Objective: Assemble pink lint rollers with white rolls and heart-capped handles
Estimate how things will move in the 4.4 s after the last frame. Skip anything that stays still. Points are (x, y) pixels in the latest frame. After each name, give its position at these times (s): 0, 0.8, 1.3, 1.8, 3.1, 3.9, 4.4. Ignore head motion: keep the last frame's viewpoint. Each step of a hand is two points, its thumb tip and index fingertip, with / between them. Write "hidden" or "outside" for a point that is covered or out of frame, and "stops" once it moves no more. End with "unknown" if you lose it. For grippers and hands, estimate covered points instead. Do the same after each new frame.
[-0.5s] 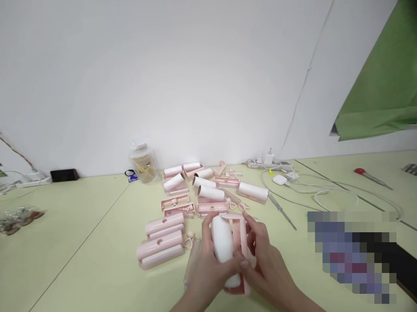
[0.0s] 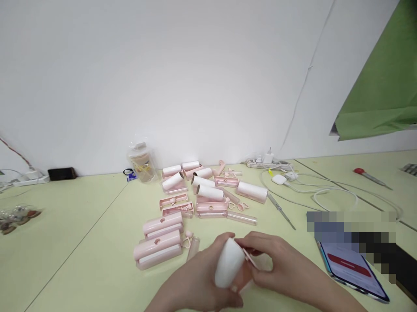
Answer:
white lint roll: (229, 263) (231, 273) (226, 255) (229, 257) (232, 269) (119, 247) (121, 246)
pink roller housing: (246, 267) (250, 279) (243, 249) (245, 252) (233, 256) (111, 238) (113, 237)
translucent roller cover: hidden hidden (259, 274) (259, 274) (235, 274) (122, 250) hidden
left hand: (240, 308)/(230, 237) outside/(243, 245) (231, 286)/(239, 234) (236, 290)/(238, 232) (232, 282)/(236, 238) (110, 246)/(97, 234) (180, 240)/(166, 219)
right hand: (254, 266)/(236, 256) (264, 271)/(253, 264) (244, 252)/(232, 238) (247, 256)/(235, 233) (240, 264)/(233, 259) (242, 226)/(234, 219) (251, 192)/(254, 177)

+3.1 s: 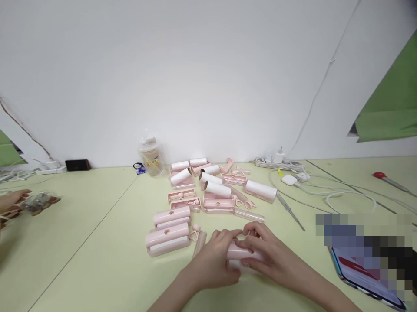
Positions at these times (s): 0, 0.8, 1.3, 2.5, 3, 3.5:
white lint roll: (238, 263) (131, 233) stops
pink roller housing: (240, 250) (124, 225) stops
translucent roller cover: (241, 268) (133, 236) hidden hidden hidden hidden
white lint roll: (261, 190) (261, 190) (263, 185) (258, 237) (278, 217) (264, 238)
translucent roller cover: hidden hidden hidden (233, 210) (244, 238) (249, 247)
pink round end cap: hidden hidden hidden hidden (263, 215) (243, 229)
left hand: (237, 275)/(243, 234) (123, 232)/(111, 221) (190, 231)/(176, 210) (230, 209)/(212, 189) (245, 246)/(231, 211) (242, 227)/(245, 219)
right hand: (246, 258)/(240, 253) (249, 222)/(241, 216) (260, 191)/(263, 175) (245, 220)/(243, 224) (263, 208)/(262, 206) (251, 224)/(244, 215)

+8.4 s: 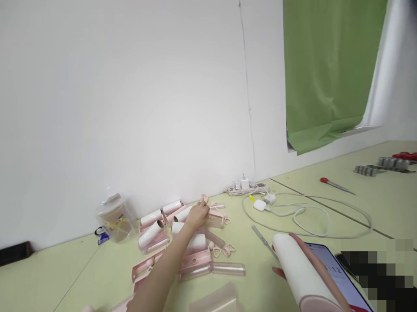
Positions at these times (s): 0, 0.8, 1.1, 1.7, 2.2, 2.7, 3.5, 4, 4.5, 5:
white lint roll: (298, 270) (217, 304) outside outside outside outside outside outside outside outside
pink roller housing: (212, 219) outside outside outside outside outside outside outside outside outside
left hand: (212, 212)/(210, 207) (189, 292)/(206, 290) (186, 299)/(202, 295) (186, 299)/(199, 296) outside/(202, 300) outside outside outside outside outside
right hand: (331, 308)/(297, 242) outside/(224, 254) outside/(215, 265) outside/(213, 277) outside/(216, 283) outside outside outside unknown

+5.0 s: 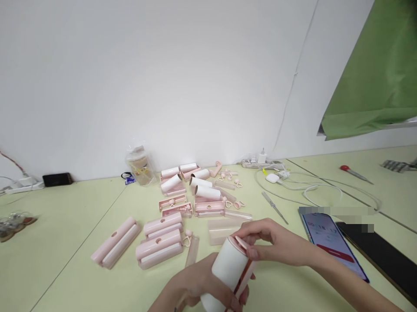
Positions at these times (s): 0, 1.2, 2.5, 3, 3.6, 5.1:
white lint roll: (226, 271) (244, 231) (249, 269) (144, 199) (147, 209) (147, 209)
pink roller housing: (245, 273) (246, 217) (247, 254) (139, 193) (143, 203) (144, 202)
translucent roller cover: (223, 231) (242, 254) (248, 278) hidden hidden hidden
white lint roll: (208, 192) (208, 192) (208, 192) (208, 192) (205, 191) (249, 222)
left hand: outside/(249, 282) (235, 266)/(223, 225) (240, 278)/(235, 243) (137, 203)/(134, 197) (146, 199)/(143, 188) (228, 229)/(222, 221)
right hand: (245, 253)/(232, 249) (248, 222)/(244, 210) (254, 244)/(244, 233) (248, 238)/(241, 236) (208, 190)/(208, 188) (243, 219)/(229, 220)

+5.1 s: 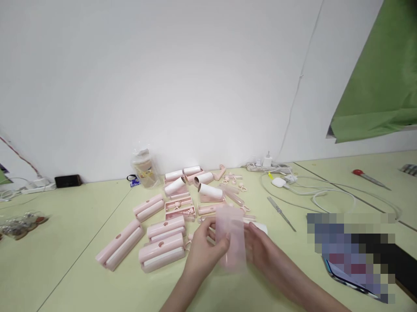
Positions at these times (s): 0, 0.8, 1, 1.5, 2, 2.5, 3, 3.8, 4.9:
white lint roll: (259, 229) (259, 229) (259, 229) (233, 231) (205, 228) (211, 233) (205, 232) (197, 221) (185, 225)
translucent roller cover: (230, 237) (241, 250) (238, 254) (231, 270) stops
pink round end cap: hidden hidden hidden hidden (231, 193) (217, 204) (214, 203) hidden hidden
pink round end cap: hidden hidden hidden hidden (243, 205) hidden hidden (231, 208) (202, 248)
left hand: (231, 235)/(225, 226) (237, 270)/(226, 235) (231, 276)/(232, 242) (236, 257)/(223, 229) (213, 211)/(219, 212) (221, 222)/(207, 204) (220, 222)/(210, 202) (200, 208)/(197, 207) (190, 208)/(199, 213)
right hand: (247, 224)/(232, 225) (262, 210)/(270, 222) (242, 205)/(247, 211) (237, 229)/(239, 220) (231, 186)/(220, 190) (220, 205)/(208, 204) (216, 207)/(208, 201) (234, 194)/(226, 194) (206, 243)/(198, 229)

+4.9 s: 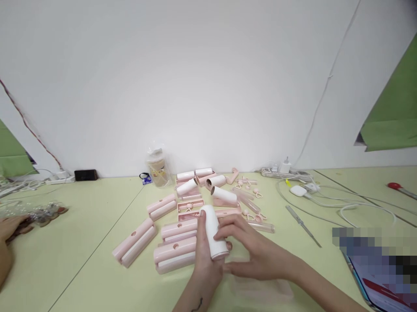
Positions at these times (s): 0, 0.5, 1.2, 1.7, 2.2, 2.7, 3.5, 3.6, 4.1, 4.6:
white lint roll: (214, 232) (209, 230) (213, 235) (223, 237) (254, 259) outside (254, 308) (252, 302) (242, 273) (260, 269)
pink roller housing: (228, 212) (222, 216) (232, 235) (236, 234) (264, 282) outside outside (274, 310) (262, 276) (257, 250)
left hand: (207, 212)/(215, 217) (203, 210)/(209, 212) (205, 213)/(199, 210) (219, 215)/(209, 210) (274, 293)/(252, 232) outside/(290, 303) outside/(271, 284) outside/(267, 279) (264, 287)/(250, 254) (258, 306)/(235, 236)
right hand: (226, 251)/(217, 235) (213, 210)/(218, 213) (227, 214)/(218, 208) (231, 214)/(224, 210) (275, 255)/(257, 248) outside outside/(262, 266) (278, 300)/(258, 272) (261, 265)/(246, 240) (264, 251)/(251, 243)

